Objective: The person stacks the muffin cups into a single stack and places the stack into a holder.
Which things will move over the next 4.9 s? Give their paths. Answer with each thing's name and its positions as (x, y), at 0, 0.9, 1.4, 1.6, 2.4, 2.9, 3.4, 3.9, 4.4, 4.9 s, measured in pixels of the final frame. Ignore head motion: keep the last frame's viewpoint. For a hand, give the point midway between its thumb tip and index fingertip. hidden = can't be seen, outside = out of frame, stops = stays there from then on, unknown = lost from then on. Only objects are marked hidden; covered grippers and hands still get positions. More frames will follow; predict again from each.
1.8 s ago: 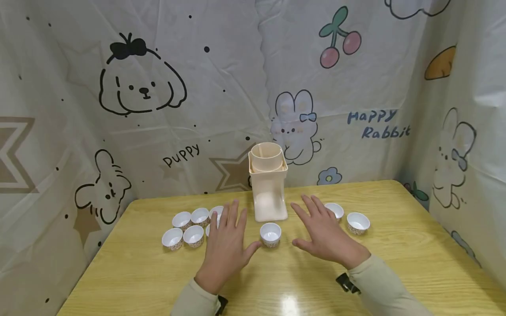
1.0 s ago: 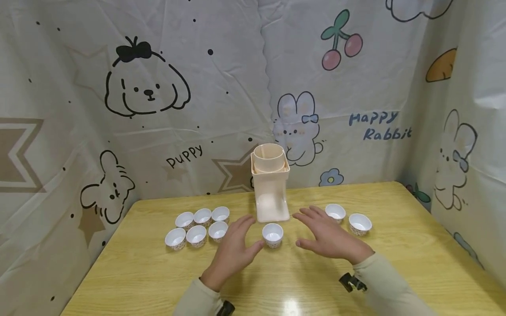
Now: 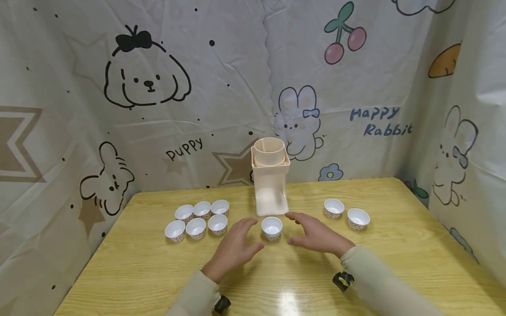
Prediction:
left hand: (259, 229) (249, 234) (235, 237) (228, 236) (178, 219) (181, 224) stops
right hand: (285, 224) (272, 222) (268, 225) (268, 226) (269, 223) stops

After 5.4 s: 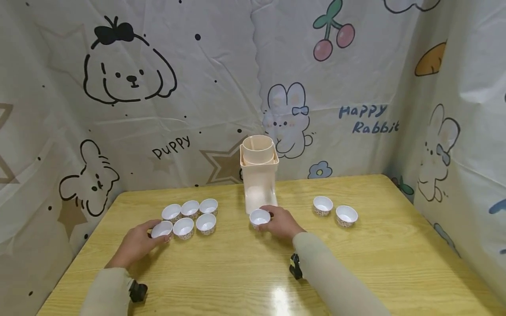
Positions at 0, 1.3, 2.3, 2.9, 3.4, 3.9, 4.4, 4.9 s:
white patterned muffin cup: (162, 231) (152, 221) (184, 214) (204, 212) (229, 199) (246, 205) (254, 210) (257, 211)
left hand: (167, 228) (158, 218) (189, 211) (209, 208) (233, 198) (250, 201) (257, 206) (260, 208)

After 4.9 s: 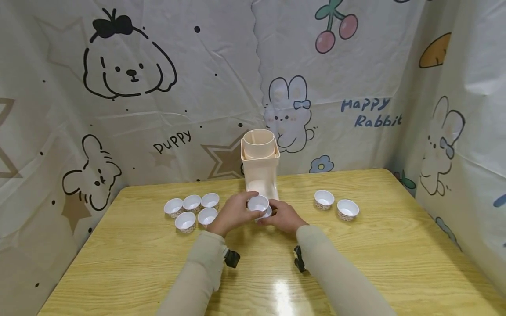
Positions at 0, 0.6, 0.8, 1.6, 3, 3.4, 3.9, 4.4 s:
left hand: (261, 202) (262, 203) (261, 204) (262, 205) (238, 201) (201, 206) (177, 208) (169, 200)

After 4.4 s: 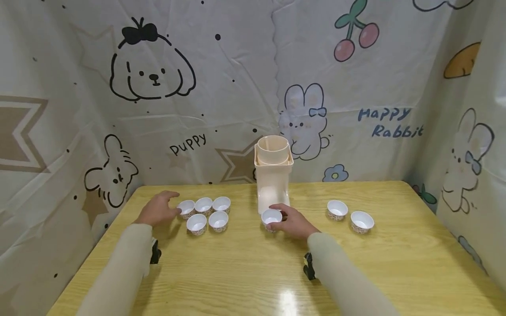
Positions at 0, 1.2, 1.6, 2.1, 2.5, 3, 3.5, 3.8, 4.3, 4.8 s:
white patterned muffin cup: (187, 209) (186, 208) (187, 208) (183, 209) (183, 209) (179, 207) (175, 206) (173, 206) (170, 203) (163, 203)
left hand: (182, 201) (189, 205) (192, 206) (187, 208) (187, 207) (183, 205) (180, 205) (176, 203) (172, 200) (165, 202)

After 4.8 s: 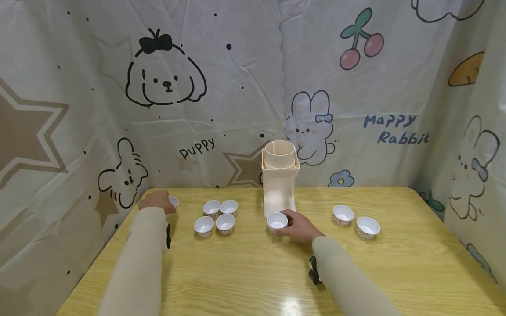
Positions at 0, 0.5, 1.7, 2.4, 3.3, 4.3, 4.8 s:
white patterned muffin cup: (173, 203) (192, 187) (277, 210) (277, 214) (278, 219) stops
left hand: (173, 203) (193, 187) (278, 209) (279, 211) (280, 218) stops

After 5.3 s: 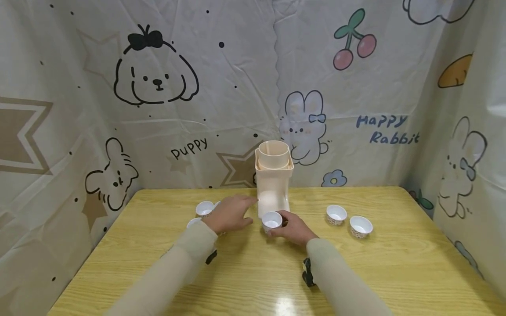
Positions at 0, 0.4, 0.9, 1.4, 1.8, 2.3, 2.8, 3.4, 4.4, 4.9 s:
left hand: (255, 208) (217, 203) (183, 204) (197, 216) (202, 223) (200, 227) (201, 226) stops

